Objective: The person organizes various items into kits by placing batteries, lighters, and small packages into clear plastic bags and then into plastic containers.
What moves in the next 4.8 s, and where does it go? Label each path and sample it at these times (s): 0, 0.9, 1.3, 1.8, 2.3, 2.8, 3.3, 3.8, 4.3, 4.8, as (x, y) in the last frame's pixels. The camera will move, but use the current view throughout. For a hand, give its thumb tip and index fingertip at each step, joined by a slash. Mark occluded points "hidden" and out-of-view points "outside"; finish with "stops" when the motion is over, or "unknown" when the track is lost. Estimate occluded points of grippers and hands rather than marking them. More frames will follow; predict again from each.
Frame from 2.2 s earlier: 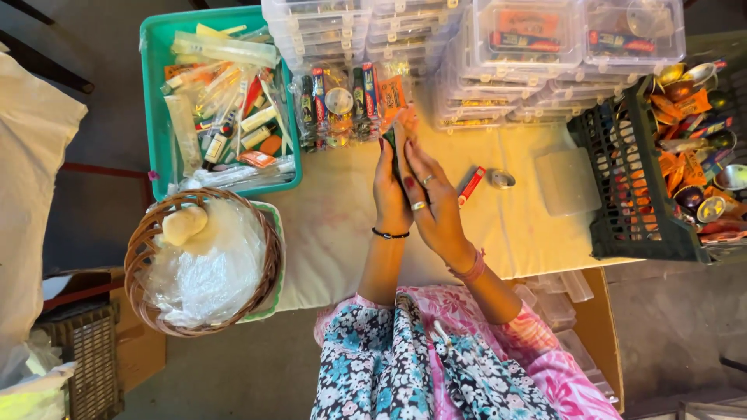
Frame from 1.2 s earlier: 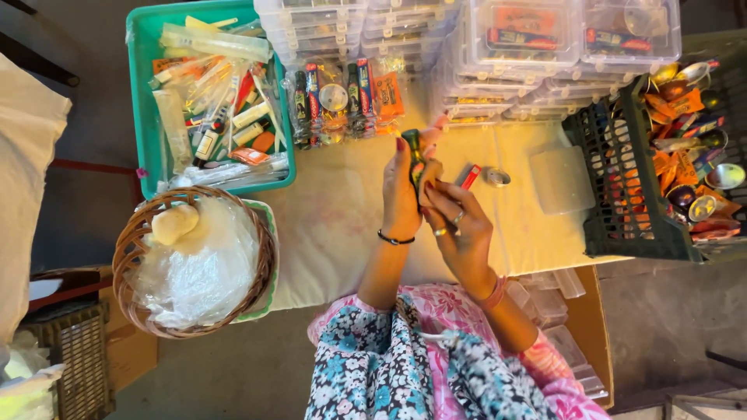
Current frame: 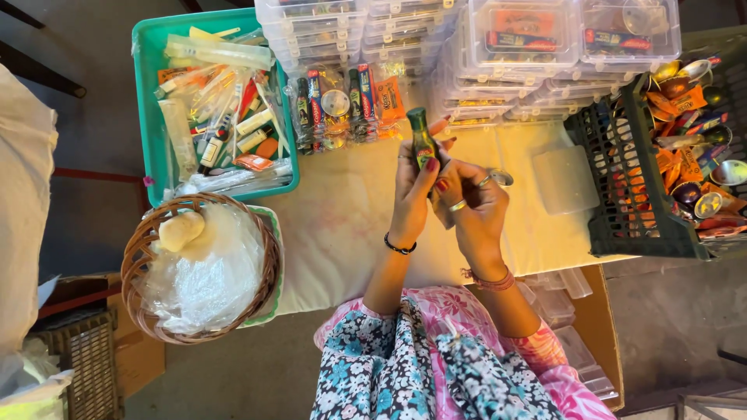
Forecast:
small dark green bottle: (424, 145) (395, 172) (394, 146) (412, 130) (414, 149) (451, 130) (438, 129) (415, 160) (406, 140) (403, 156)
brown wiping cloth: (444, 201) (421, 165) (435, 138) (418, 146) (418, 144) (449, 126) (417, 165) (432, 162) (441, 168) (426, 187)
left hand: (416, 158)/(433, 139) (408, 179)/(402, 163) (397, 159)/(397, 145) (397, 145)/(371, 112) (404, 149)/(410, 141) (428, 164)/(421, 175) (398, 156)/(390, 174) (422, 172)/(420, 148) (418, 149)/(407, 132) (398, 162)/(403, 134)
right hand: (444, 180)/(447, 169) (424, 149)/(423, 151) (464, 126)/(445, 123) (430, 134)/(418, 125) (440, 134)/(425, 125) (473, 117)/(452, 113) (436, 156)/(420, 150) (444, 147)/(419, 147) (454, 158)/(447, 170) (434, 163)/(414, 173)

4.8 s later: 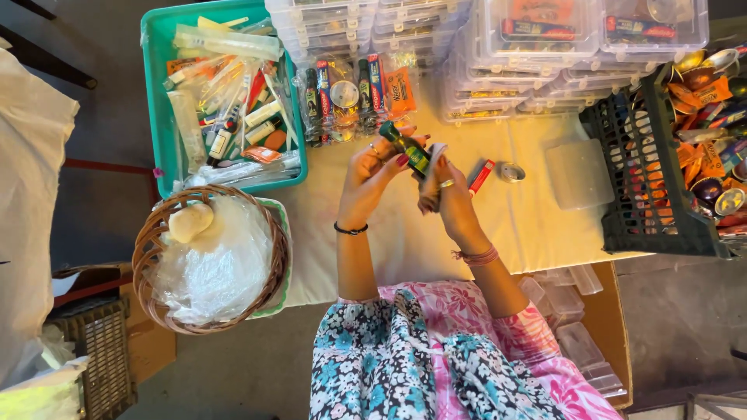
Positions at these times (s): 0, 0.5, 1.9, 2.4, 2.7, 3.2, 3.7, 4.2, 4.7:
small dark green bottle: (410, 150) (397, 151) (447, 202) (447, 205) (446, 196) (459, 169) (444, 221) (487, 183) (479, 176)
brown wiping cloth: (432, 182) (415, 219) (497, 194) stops
small clear plastic bag: hidden hidden hidden (226, 235) (219, 200) (389, 172) (412, 242) (408, 190) (407, 211)
left hand: (404, 156)/(410, 128) (385, 156)/(393, 126) (257, 197)/(229, 197) (236, 241)/(235, 240) (227, 228)/(225, 218) (358, 200)/(381, 188) (379, 210)/(419, 233) (390, 204)/(394, 201) (355, 204)/(401, 190)
right hand: (441, 158)/(421, 168) (422, 203)/(413, 228) (444, 208)/(438, 205) (445, 210)/(438, 205) (442, 198)/(437, 197) (427, 186)/(439, 173) (444, 236)/(446, 225) (451, 185)/(469, 187) (441, 187)/(461, 188)

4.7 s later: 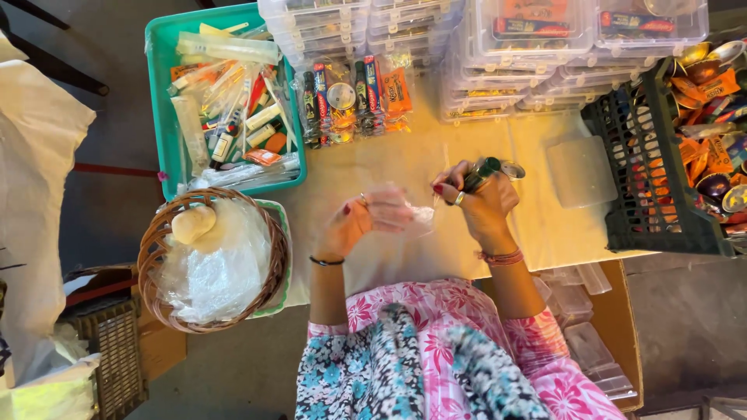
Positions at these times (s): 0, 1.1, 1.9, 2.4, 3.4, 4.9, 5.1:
small dark green bottle: (476, 177) (443, 161) (399, 209) (410, 179) (382, 201) (390, 190) (395, 196)
red and blue toothpaste box: (478, 177) (478, 177) (478, 177) (478, 178) (478, 181) (467, 159) (469, 152)
small clear plastic bag: (403, 212) (408, 192) (404, 223) (415, 187) (402, 189) (411, 188) (424, 194)
left hand: (351, 206)/(398, 192) (409, 184)/(417, 170) (415, 202)/(392, 152) (405, 198)/(413, 198) (399, 191)/(405, 186) (405, 206)/(400, 195) (404, 213)/(408, 191)
right hand: (438, 188)/(459, 189) (440, 171)/(451, 144) (409, 189)/(416, 175) (442, 153)/(450, 160) (464, 197)/(488, 170) (462, 179)/(447, 171) (461, 165)/(457, 161)

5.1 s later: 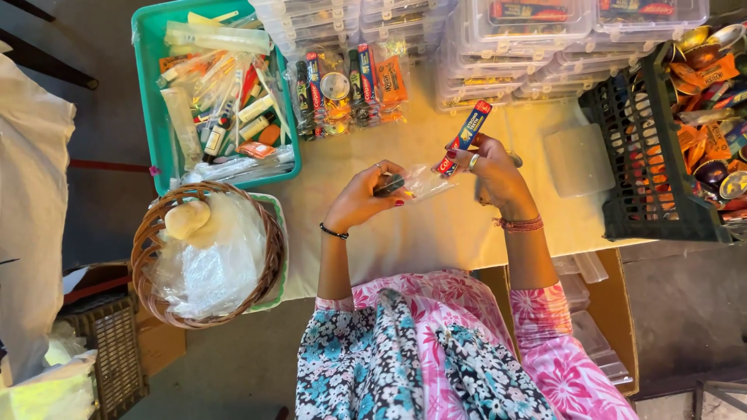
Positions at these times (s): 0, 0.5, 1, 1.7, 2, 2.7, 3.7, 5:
small dark green bottle: (389, 186) (384, 187) (384, 193) (388, 197) (382, 196) (368, 195) (371, 197) (374, 200)
red and blue toothpaste box: (463, 139) (455, 148) (440, 154) (421, 170) (399, 196) (385, 199) (386, 206) (389, 206)
small round silver tin: (516, 161) (516, 161) (516, 161) (516, 161) (516, 161) (509, 161) (418, 188) (399, 223)
small clear plastic bag: (418, 183) (416, 193) (413, 188) (410, 197) (402, 194) (393, 191) (393, 198) (393, 202)
left hand: (398, 203)/(402, 180) (407, 188)/(408, 185) (402, 180)/(408, 178) (410, 185)/(413, 186) (401, 178)/(404, 171) (396, 189)/(392, 180) (400, 199)/(400, 185) (398, 188)/(401, 178)
right hand: (455, 153)/(451, 148) (444, 170)/(447, 146) (435, 164)/(449, 112) (430, 155)/(441, 134) (412, 174)/(419, 160) (507, 161)/(531, 147) (430, 179)/(423, 171) (421, 209)/(417, 197)

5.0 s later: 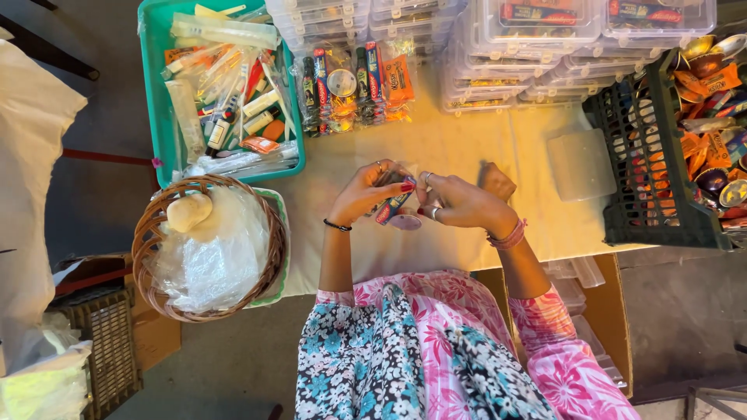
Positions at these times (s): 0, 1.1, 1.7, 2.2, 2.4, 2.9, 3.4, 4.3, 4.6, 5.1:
small dark green bottle: (381, 198) (400, 182) (401, 179) (407, 179) (405, 182) (402, 185) (381, 151) (368, 71) (364, 63) hidden
red and blue toothpaste box: (394, 204) (414, 182) (416, 179) (419, 183) (418, 183) (416, 185) (395, 149) (381, 68) (378, 56) hidden
small round silver tin: (405, 222) (429, 187) (434, 185) (433, 190) (432, 191) (430, 189) (416, 165) (403, 78) (405, 62) (405, 62)
small clear plastic bag: (399, 201) (416, 183) (421, 180) (422, 183) (419, 185) (415, 187) (403, 150) (393, 73) (389, 60) (389, 60)
left hand: (404, 187)/(407, 178) (390, 175)/(396, 168) (389, 168)/(392, 167) (396, 170)/(399, 159) (399, 181)/(400, 164) (390, 181)/(389, 178) (367, 126)/(369, 127) (355, 56)/(340, 44) (420, 88)/(404, 57) (414, 157)/(380, 131)
right hand: (427, 208)/(423, 196) (443, 180)/(444, 175) (451, 181)/(461, 169) (454, 183)/(445, 173) (446, 188)/(441, 172) (440, 187)/(439, 177) (436, 131)/(429, 123) (413, 43)/(420, 41) (421, 51)/(421, 45) (519, 172)/(513, 160)

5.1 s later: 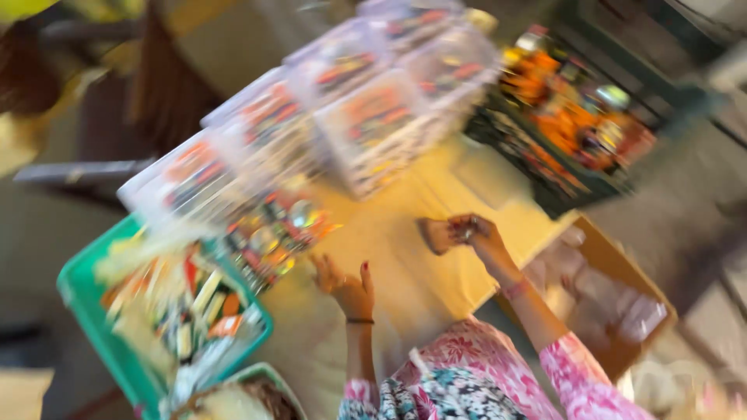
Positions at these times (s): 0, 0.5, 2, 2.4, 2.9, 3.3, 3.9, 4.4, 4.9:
small dark green bottle: hidden hidden hidden hidden hidden (558, 212) (446, 263) (466, 264) (443, 259)
small orange packet: hidden hidden hidden hidden hidden hidden hidden (601, 160) (448, 247)
left hand: (366, 262)/(325, 255) (410, 277)/(377, 265) (405, 292)/(383, 282) (443, 276)/(418, 257) (431, 269)/(413, 252) (489, 225)/(494, 213) (445, 243)/(452, 240) (477, 248)/(478, 225) (433, 238)/(456, 231)
right hand: (463, 229)/(453, 221) (587, 153)/(588, 151) (634, 159)/(637, 162) (607, 150)/(617, 147) (604, 190)/(600, 182) (583, 188)/(573, 173) (560, 167)/(574, 150) (591, 167)/(620, 150) (570, 167)/(584, 155)

